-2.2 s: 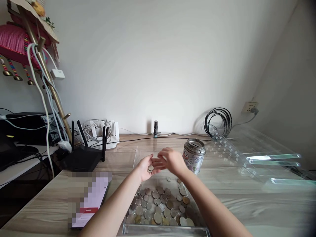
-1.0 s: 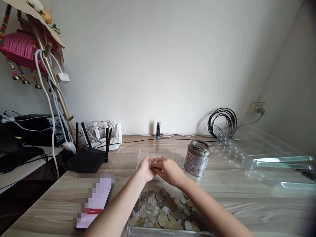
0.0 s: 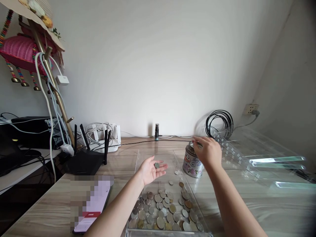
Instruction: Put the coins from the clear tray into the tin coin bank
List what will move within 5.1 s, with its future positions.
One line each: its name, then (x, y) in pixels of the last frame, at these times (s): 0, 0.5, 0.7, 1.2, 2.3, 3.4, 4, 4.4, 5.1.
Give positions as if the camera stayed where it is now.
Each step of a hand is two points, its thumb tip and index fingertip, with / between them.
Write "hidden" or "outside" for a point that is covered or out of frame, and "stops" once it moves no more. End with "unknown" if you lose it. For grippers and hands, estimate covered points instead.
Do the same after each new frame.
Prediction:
handful of coins: hidden hidden hidden hidden hidden hidden (157, 193) (156, 171) (159, 168)
left hand: (155, 156)/(163, 161) (155, 154)/(165, 159) (156, 158)/(161, 161) (163, 186)/(160, 185) outside/(149, 229) (157, 233)/(161, 227) (163, 194)/(164, 190) (160, 163)/(160, 166) (158, 167)/(161, 163)
right hand: (193, 143)/(192, 139) (181, 144)/(180, 143) (197, 144)/(196, 146) unknown

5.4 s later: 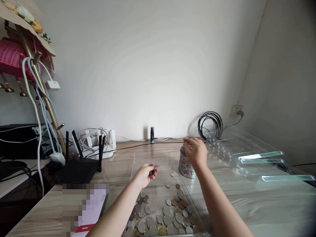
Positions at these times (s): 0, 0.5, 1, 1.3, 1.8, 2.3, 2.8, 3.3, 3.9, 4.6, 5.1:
metal coin: hidden hidden hidden hidden (155, 166) (187, 147) hidden hidden hidden hidden hidden
metal coin: hidden hidden hidden hidden hidden hidden (155, 164) (186, 146) hidden hidden hidden
left hand: (155, 167)/(158, 166) (155, 162)/(158, 168) (157, 174)/(160, 170) (157, 171)/(159, 167) (155, 164)/(159, 166) (154, 170)/(157, 167) (155, 164)/(156, 165) (154, 170)/(157, 166) (150, 162)/(155, 164) (152, 163)/(159, 167) (148, 160)/(156, 163)
right hand: (183, 143)/(182, 141) (155, 166)/(151, 163) (189, 145)/(188, 144) (190, 146)/(190, 145) (157, 165)/(154, 165) (191, 146)/(189, 145) (162, 156)/(161, 156) (189, 144)/(188, 144) (156, 167)/(155, 167) (179, 145)/(178, 145) (171, 152)/(169, 150)

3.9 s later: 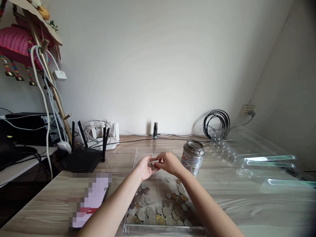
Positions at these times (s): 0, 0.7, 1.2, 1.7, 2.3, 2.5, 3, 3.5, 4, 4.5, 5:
left hand: (152, 157)/(157, 159) (154, 158)/(161, 162) (150, 154)/(159, 158) (152, 156)/(160, 160) (149, 153)/(158, 157) (148, 152)/(157, 156) (149, 152)/(160, 156) (145, 148)/(157, 149) (152, 152)/(158, 153) (151, 171)/(149, 168) (148, 226)/(149, 208)
right hand: (158, 162)/(158, 162) (183, 142)/(182, 142) (175, 148)/(173, 146) (184, 141)/(182, 140) (177, 147)/(175, 145) (157, 165)/(154, 163) (195, 143)/(195, 142) (153, 166)/(151, 164) (197, 143)/(197, 143) (160, 166)/(161, 164) (173, 226)/(170, 212)

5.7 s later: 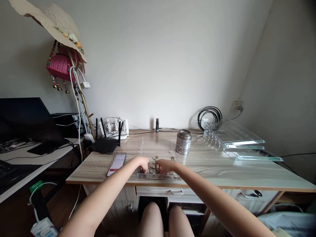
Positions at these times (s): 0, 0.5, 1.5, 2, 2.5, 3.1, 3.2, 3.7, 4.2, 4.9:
handful of coins: hidden hidden (156, 151) (154, 145) (156, 145) stops
metal coin: hidden hidden hidden hidden hidden hidden hidden hidden (158, 144) (183, 131)
left hand: (146, 176)/(148, 172) (151, 176)/(152, 176) (158, 143)/(160, 150) (156, 142)/(157, 143) (158, 141)/(158, 144) (157, 146)/(158, 146) (157, 146)/(157, 146) (156, 144)/(158, 145) (157, 143)/(157, 142) (157, 146)/(159, 144)
right hand: (162, 177)/(156, 171) (162, 178)/(158, 174) (157, 147)/(157, 147) (184, 127)/(185, 127) (169, 132)/(168, 131) (183, 128)/(183, 128) (185, 129)/(184, 129) (185, 130)/(184, 130) (165, 135)/(165, 135) (185, 131)/(184, 131)

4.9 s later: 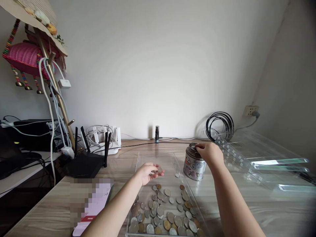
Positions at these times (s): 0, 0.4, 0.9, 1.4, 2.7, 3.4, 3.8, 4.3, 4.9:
handful of coins: (155, 172) (152, 169) (153, 172) (153, 171) (153, 171) (154, 172) (153, 170) (150, 167) (154, 167)
metal coin: hidden hidden hidden hidden (158, 160) (193, 147) hidden hidden hidden
left hand: (159, 169)/(160, 167) (157, 164)/(158, 161) (157, 169)/(160, 167) (157, 166)/(159, 161) (158, 165)/(159, 160) (157, 167)/(160, 167) (158, 166)/(161, 164) (151, 163)/(153, 163) (156, 163)/(160, 164)
right hand: (198, 147)/(196, 146) (158, 167)/(155, 163) (195, 144)/(192, 139) (175, 151)/(173, 149) (164, 158)/(161, 158) (197, 146)/(196, 145) (167, 155)/(165, 156) (188, 145)/(187, 144) (191, 144)/(189, 142)

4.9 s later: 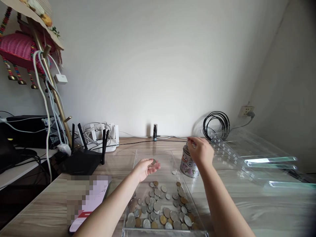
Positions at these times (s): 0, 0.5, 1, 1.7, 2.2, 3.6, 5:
left hand: (154, 160)/(157, 162) (156, 158)/(159, 159) (155, 161)/(158, 162) (155, 163)/(159, 164) (153, 163)/(158, 163) (152, 158)/(159, 162) (148, 153)/(156, 157)
right hand: (188, 143)/(186, 140) (158, 157)/(157, 158) (195, 143)/(196, 144) (192, 142)/(192, 142) (170, 150)/(169, 150) (191, 142)/(191, 144) (186, 143)/(185, 141)

